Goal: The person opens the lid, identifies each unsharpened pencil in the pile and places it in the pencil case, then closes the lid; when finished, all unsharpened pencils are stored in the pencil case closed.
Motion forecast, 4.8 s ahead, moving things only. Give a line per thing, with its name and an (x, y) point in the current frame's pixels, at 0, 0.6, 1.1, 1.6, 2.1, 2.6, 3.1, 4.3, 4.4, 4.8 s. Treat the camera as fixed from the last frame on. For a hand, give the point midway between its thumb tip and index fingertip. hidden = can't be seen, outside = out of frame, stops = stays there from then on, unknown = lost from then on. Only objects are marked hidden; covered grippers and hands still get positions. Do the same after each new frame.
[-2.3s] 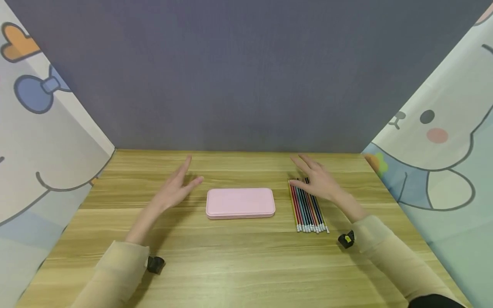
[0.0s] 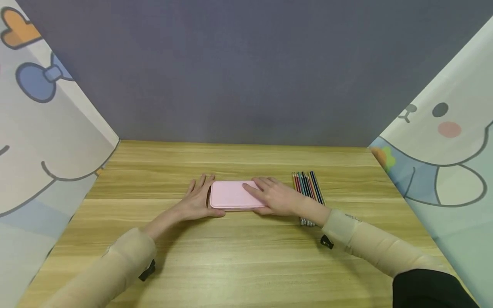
pink pencil case: (243, 196) (243, 196) (243, 195) (243, 195) (243, 194) (243, 194) (244, 190) (243, 184) stops
right hand: (247, 200) (247, 200) (248, 201) (248, 200) (248, 194) (250, 182) (253, 172) (253, 157) (253, 157) (258, 156)

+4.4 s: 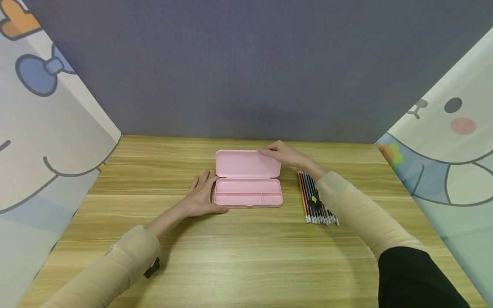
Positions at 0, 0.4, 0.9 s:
right hand: (258, 153) (263, 153) (274, 146)

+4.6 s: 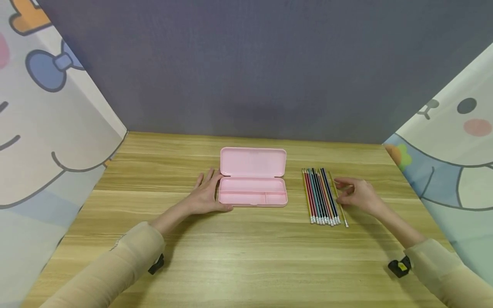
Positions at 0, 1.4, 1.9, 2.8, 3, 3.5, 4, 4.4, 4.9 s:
yellow pencil: (338, 198) (315, 166) (291, 158) (262, 164) (258, 169) (253, 183) (253, 187) stops
right hand: (338, 192) (315, 160) (291, 153) (262, 165) (257, 171) (249, 186) (250, 189) (251, 189) (259, 184)

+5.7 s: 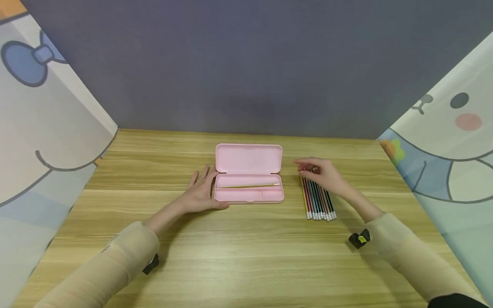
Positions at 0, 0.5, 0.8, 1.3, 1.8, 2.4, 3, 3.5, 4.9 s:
dark blue pencil: (328, 193) (328, 193) (328, 193) (328, 193) (329, 191) (329, 190) (329, 191) (331, 191) (319, 171)
right hand: (299, 168) (322, 173) (328, 178) (330, 183) (330, 184) (330, 184) (331, 186) (331, 185) (318, 164)

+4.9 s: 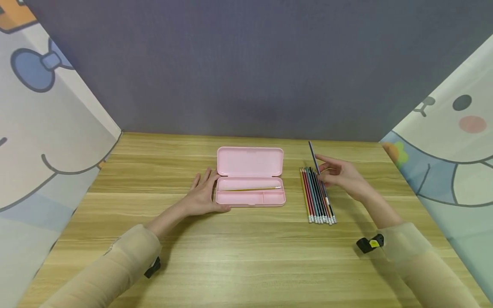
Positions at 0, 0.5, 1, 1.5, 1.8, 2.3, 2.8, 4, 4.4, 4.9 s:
dark blue pencil: (319, 173) (296, 164) (271, 163) (254, 171) (253, 177) (251, 180) (251, 184) (251, 190) stops
right hand: (319, 167) (295, 160) (270, 162) (252, 173) (249, 178) (249, 182) (250, 185) (251, 186) (252, 185) (265, 177)

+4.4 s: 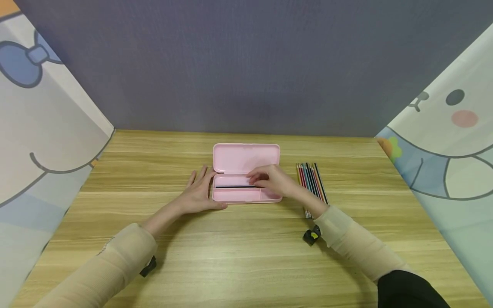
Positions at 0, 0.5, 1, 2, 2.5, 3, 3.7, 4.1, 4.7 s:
right hand: (249, 182) (262, 174) (292, 169) (324, 177) (328, 181) (326, 184) stops

